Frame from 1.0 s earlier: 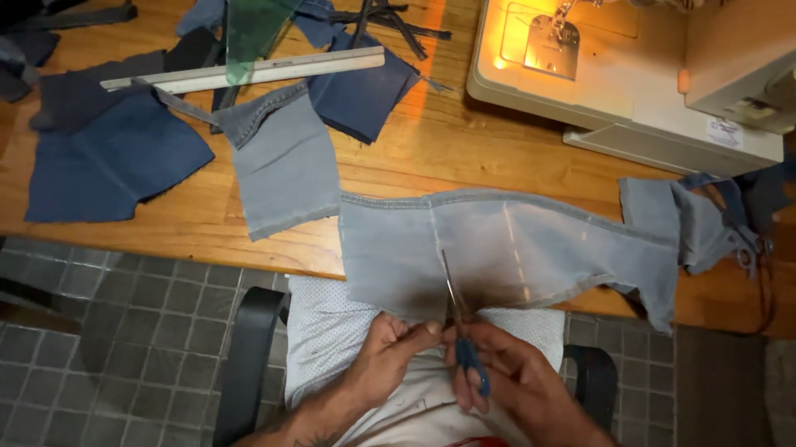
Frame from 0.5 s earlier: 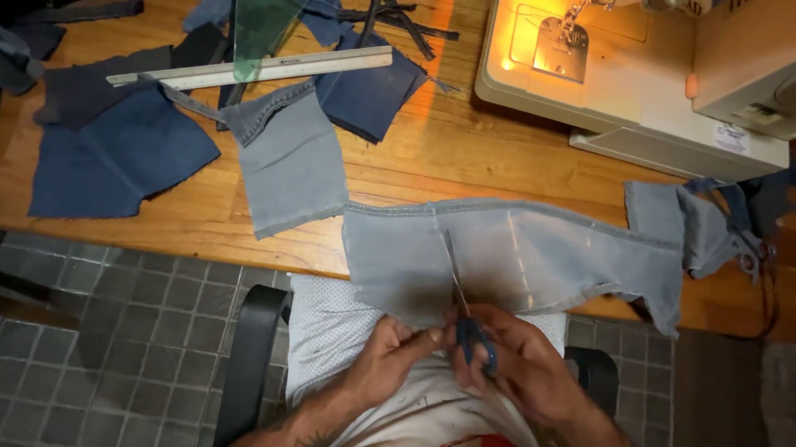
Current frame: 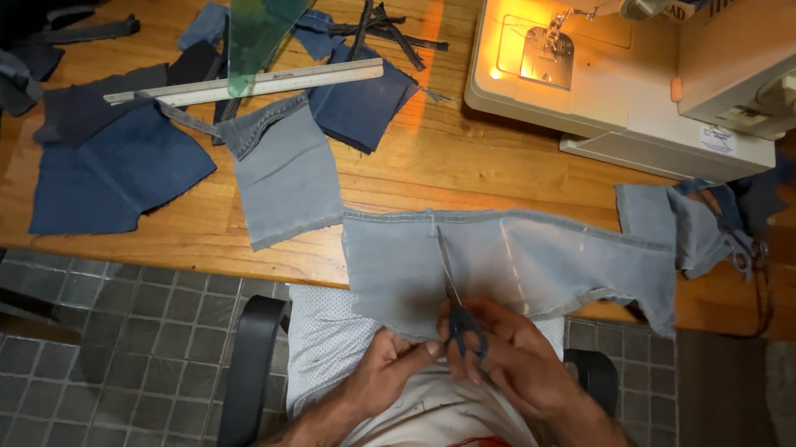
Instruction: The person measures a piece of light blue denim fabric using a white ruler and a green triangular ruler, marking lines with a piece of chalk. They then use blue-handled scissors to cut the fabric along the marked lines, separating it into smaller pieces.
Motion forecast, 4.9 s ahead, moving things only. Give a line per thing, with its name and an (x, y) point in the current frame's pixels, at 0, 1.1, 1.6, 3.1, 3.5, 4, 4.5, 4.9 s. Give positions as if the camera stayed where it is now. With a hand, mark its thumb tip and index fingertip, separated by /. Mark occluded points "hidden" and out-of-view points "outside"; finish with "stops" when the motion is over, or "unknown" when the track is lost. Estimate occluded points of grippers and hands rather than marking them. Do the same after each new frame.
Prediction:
blue-handled scissors: (456, 308) (461, 303) (457, 297) (450, 275) (460, 266) (469, 248) (471, 239) (484, 230)
long chalk-marked light blue denim strip: (529, 264) (544, 266) (544, 262) (542, 259) (550, 259) (553, 252) (560, 251) (563, 259)
small light blue denim piece: (392, 273) (402, 274) (402, 274) (393, 273) (402, 267) (404, 262) (408, 253) (407, 252)
left hand: (446, 343)/(455, 365) (438, 212)/(429, 213) (441, 259)/(439, 208) (432, 283)/(450, 235) (455, 231)/(476, 220) (469, 228)/(456, 244) (467, 204)/(500, 173) (475, 214)/(481, 220)
right hand: (469, 336)/(445, 319) (473, 344)/(448, 305) (467, 334)/(442, 306) (461, 288)/(435, 290) (464, 291)/(443, 275) (470, 285)/(454, 256) (467, 285)/(453, 255) (495, 276)/(460, 254)

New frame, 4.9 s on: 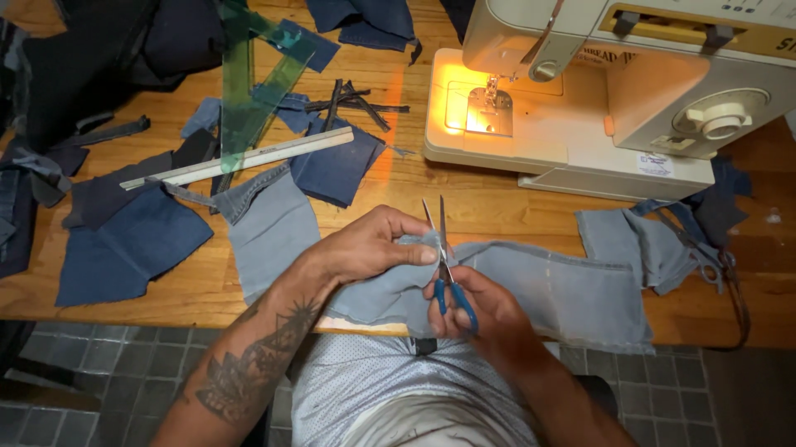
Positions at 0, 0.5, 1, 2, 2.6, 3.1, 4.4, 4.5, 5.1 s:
blue-handled scissors: (444, 269) (440, 268) (444, 264) (487, 403) (485, 408) (498, 429) (484, 426) (482, 430) (470, 390)
long chalk-marked light blue denim strip: (529, 288) (531, 288) (534, 287) (504, 278) (504, 278) (509, 283) (497, 287) stops
small light blue denim piece: (383, 296) (381, 295) (377, 292) (326, 226) stops
left hand: (436, 256)/(445, 260) (435, 253)/(446, 253) (428, 247)/(434, 244) (437, 337)/(432, 327) (452, 365)/(459, 351) (463, 329)/(479, 337) (443, 336)/(447, 348) (446, 338)/(446, 349) (448, 342)/(448, 378)
right hand: (453, 311)/(429, 293) (445, 305)/(427, 287) (452, 303)/(443, 263) (498, 423)/(476, 392) (497, 433)/(470, 412) outside/(482, 441) outside/(466, 436) outside/(466, 445) (478, 427)/(452, 410)

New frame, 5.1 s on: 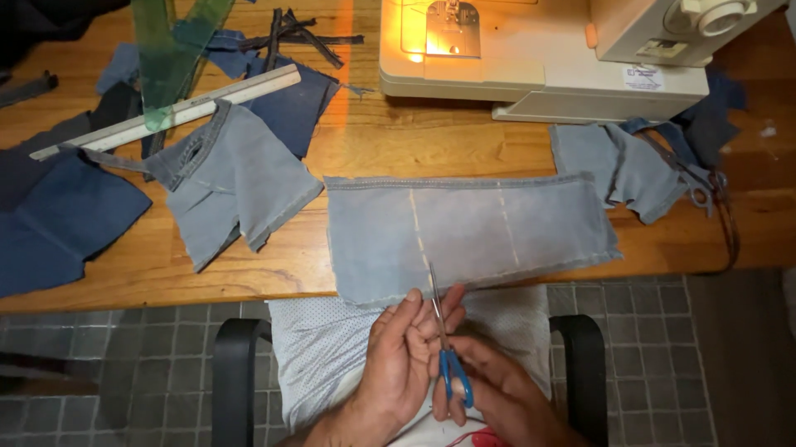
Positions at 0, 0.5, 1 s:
left hand: (419, 294)/(420, 331) (419, 298)/(422, 348) (421, 304)/(425, 360)

